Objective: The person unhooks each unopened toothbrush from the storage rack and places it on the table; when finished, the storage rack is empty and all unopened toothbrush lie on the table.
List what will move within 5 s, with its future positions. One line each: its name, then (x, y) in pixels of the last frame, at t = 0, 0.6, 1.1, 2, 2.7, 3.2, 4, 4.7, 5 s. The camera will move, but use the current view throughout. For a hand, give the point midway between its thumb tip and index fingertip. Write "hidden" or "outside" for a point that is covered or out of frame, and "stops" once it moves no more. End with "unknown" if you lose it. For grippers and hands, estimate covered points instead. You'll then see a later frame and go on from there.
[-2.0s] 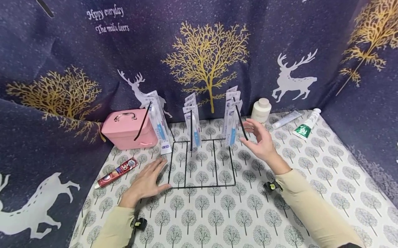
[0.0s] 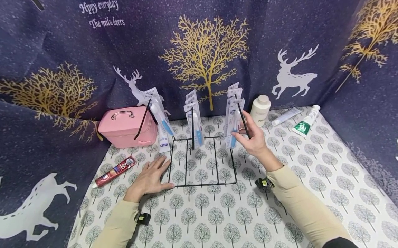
packaged blue toothbrush: (233, 125) (237, 132) (239, 139) (245, 154) (250, 167) (254, 168) (247, 171) (243, 170) (243, 171)
right hand: (237, 123) (242, 131) (244, 139) (250, 154) (254, 168) (258, 165) (245, 160) (240, 160) (241, 162)

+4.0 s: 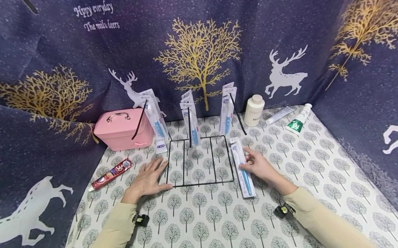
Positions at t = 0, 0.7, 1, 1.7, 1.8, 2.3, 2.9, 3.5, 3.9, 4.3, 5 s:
packaged blue toothbrush: (227, 112) (227, 112) (227, 112) (227, 112) (227, 112) (227, 112) (227, 112) (227, 114) (227, 116) (228, 119) (233, 128)
right hand: (240, 158) (236, 159) (237, 161) (240, 150) (240, 146) (240, 130) (232, 113) (230, 112) (232, 112) (232, 115) (238, 126)

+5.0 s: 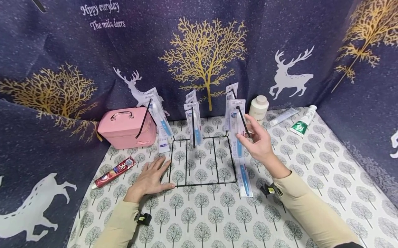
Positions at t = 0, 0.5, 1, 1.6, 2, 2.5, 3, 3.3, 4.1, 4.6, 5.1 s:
packaged blue toothbrush: (237, 129) (239, 135) (243, 143) (246, 151) (250, 157) (253, 162) (258, 172) (258, 172) (257, 168) stops
right hand: (242, 126) (244, 133) (248, 141) (251, 149) (253, 154) (257, 162) (260, 169) (258, 164) (255, 155) stops

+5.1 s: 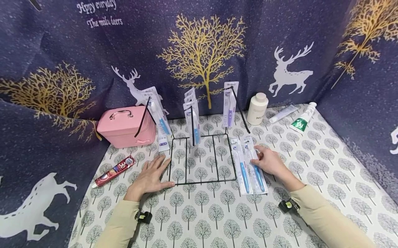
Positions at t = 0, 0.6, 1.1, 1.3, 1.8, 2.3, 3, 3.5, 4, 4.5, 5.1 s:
packaged purple toothbrush: (229, 105) (229, 105) (229, 105) (229, 105) (229, 105) (229, 105) (228, 106) (228, 107) (228, 110) (231, 115) (233, 123)
right hand: (253, 154) (254, 156) (251, 142) (248, 136) (243, 120) (237, 110) (230, 107) (229, 107) (231, 109) (232, 116) (236, 125)

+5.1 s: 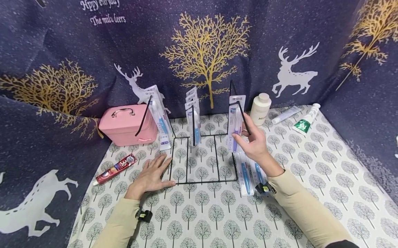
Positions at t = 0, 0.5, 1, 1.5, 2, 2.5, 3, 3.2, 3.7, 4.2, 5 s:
packaged purple toothbrush: (235, 124) (238, 134) (242, 143) (245, 152) (248, 159) (249, 170) (259, 166) (261, 163) (267, 164) (271, 166) (271, 168)
right hand: (238, 125) (243, 135) (246, 144) (250, 152) (252, 159) (252, 168) (262, 160) (263, 156) (265, 152) (269, 155) (269, 157)

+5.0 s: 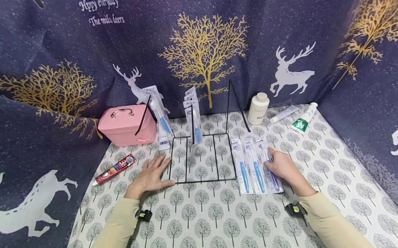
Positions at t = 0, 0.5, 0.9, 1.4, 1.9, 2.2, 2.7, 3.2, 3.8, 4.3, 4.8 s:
packaged purple toothbrush: (269, 165) (270, 167) (260, 156) stops
packaged blue toothbrush: (193, 123) (193, 123) (193, 123) (193, 123) (193, 123) (193, 123) (193, 123) (192, 124) (193, 125) (194, 130) (196, 141)
right hand: (267, 155) (268, 158) (266, 151) (245, 145) (223, 132) (213, 127) (201, 122) (195, 120) (196, 121) (197, 127) (198, 139)

